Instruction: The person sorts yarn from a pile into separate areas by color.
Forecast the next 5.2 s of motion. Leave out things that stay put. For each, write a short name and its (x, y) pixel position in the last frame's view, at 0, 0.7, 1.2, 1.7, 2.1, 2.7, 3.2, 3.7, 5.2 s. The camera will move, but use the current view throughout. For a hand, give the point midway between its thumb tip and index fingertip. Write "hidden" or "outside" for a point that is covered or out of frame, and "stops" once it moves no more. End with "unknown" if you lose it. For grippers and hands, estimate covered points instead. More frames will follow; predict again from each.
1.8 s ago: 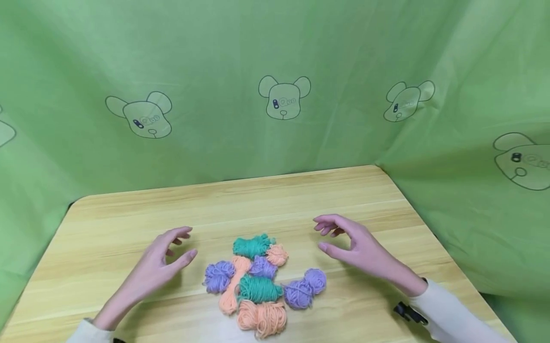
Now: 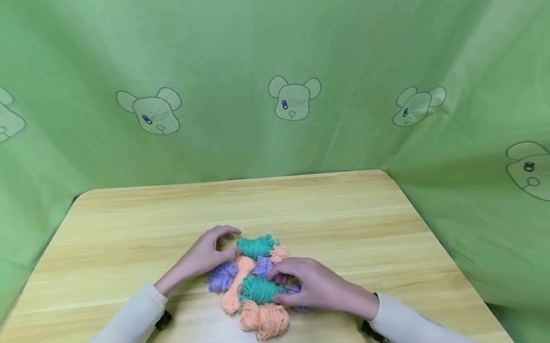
small teal yarn bundle: (256, 247) (256, 247) (257, 247) (256, 245) (253, 235) (246, 212) (245, 203) (244, 196) (249, 193)
left hand: (255, 240) (259, 247) (254, 249) (252, 245) (249, 237) (243, 216) (243, 205) (241, 198) (247, 196)

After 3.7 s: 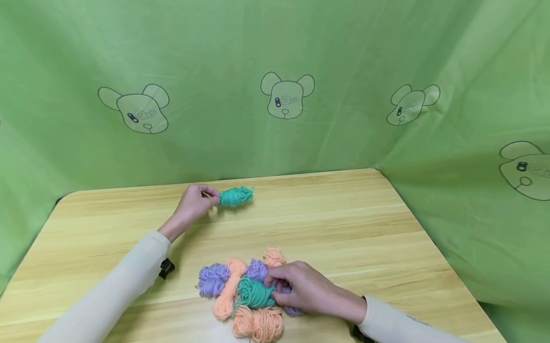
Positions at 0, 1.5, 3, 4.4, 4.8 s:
left hand: (233, 198) (240, 196) (233, 201) (220, 239) (221, 256)

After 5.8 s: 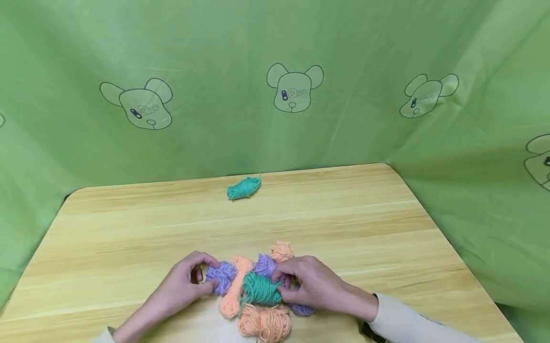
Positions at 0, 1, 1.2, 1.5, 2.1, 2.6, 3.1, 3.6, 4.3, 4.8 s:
large teal yarn bundle: (262, 289) (259, 276) (261, 268) (263, 256) (268, 227) (271, 213) (271, 202) (270, 198) stops
right hand: (291, 286) (290, 275) (291, 267) (293, 256) (296, 230) (300, 216) (299, 204) (296, 199) (293, 192) (294, 183)

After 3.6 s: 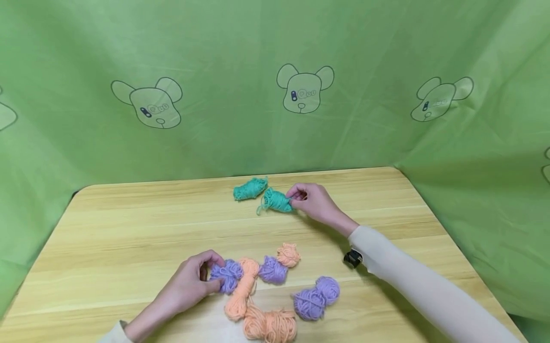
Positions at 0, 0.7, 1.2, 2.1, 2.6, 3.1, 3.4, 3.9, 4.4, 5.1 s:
right hand: (303, 201) (300, 194) (301, 185) (309, 190) (303, 207) (300, 221) (296, 232) (293, 247) (297, 256) (311, 273)

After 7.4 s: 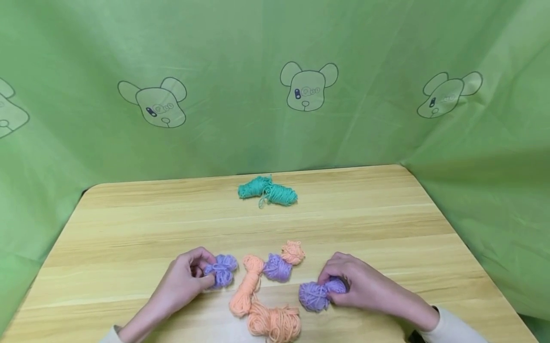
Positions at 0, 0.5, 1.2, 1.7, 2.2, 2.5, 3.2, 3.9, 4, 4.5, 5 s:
loose purple yarn bundle: (221, 271) (212, 268) (191, 266) (171, 266) (151, 267) (144, 269) (129, 270) (118, 270) (117, 271) (114, 273) (112, 273)
left hand: (229, 273) (223, 270) (200, 268) (183, 266) (163, 267) (156, 269) (143, 270) (131, 270) (130, 271) (127, 272) (124, 272)

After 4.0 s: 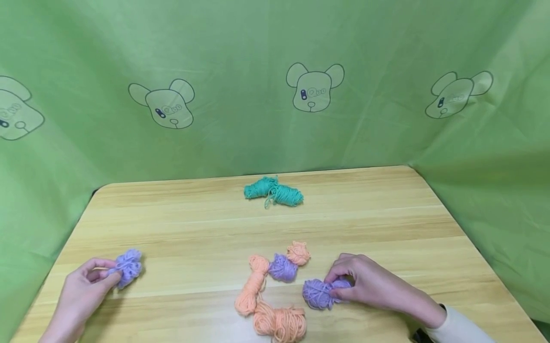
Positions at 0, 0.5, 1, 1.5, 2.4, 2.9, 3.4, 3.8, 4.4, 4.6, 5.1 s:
left hand: (138, 268) (135, 270) (132, 270) (130, 270) (129, 264) (160, 264) (196, 269) (215, 275) (240, 285) (247, 289) (255, 294)

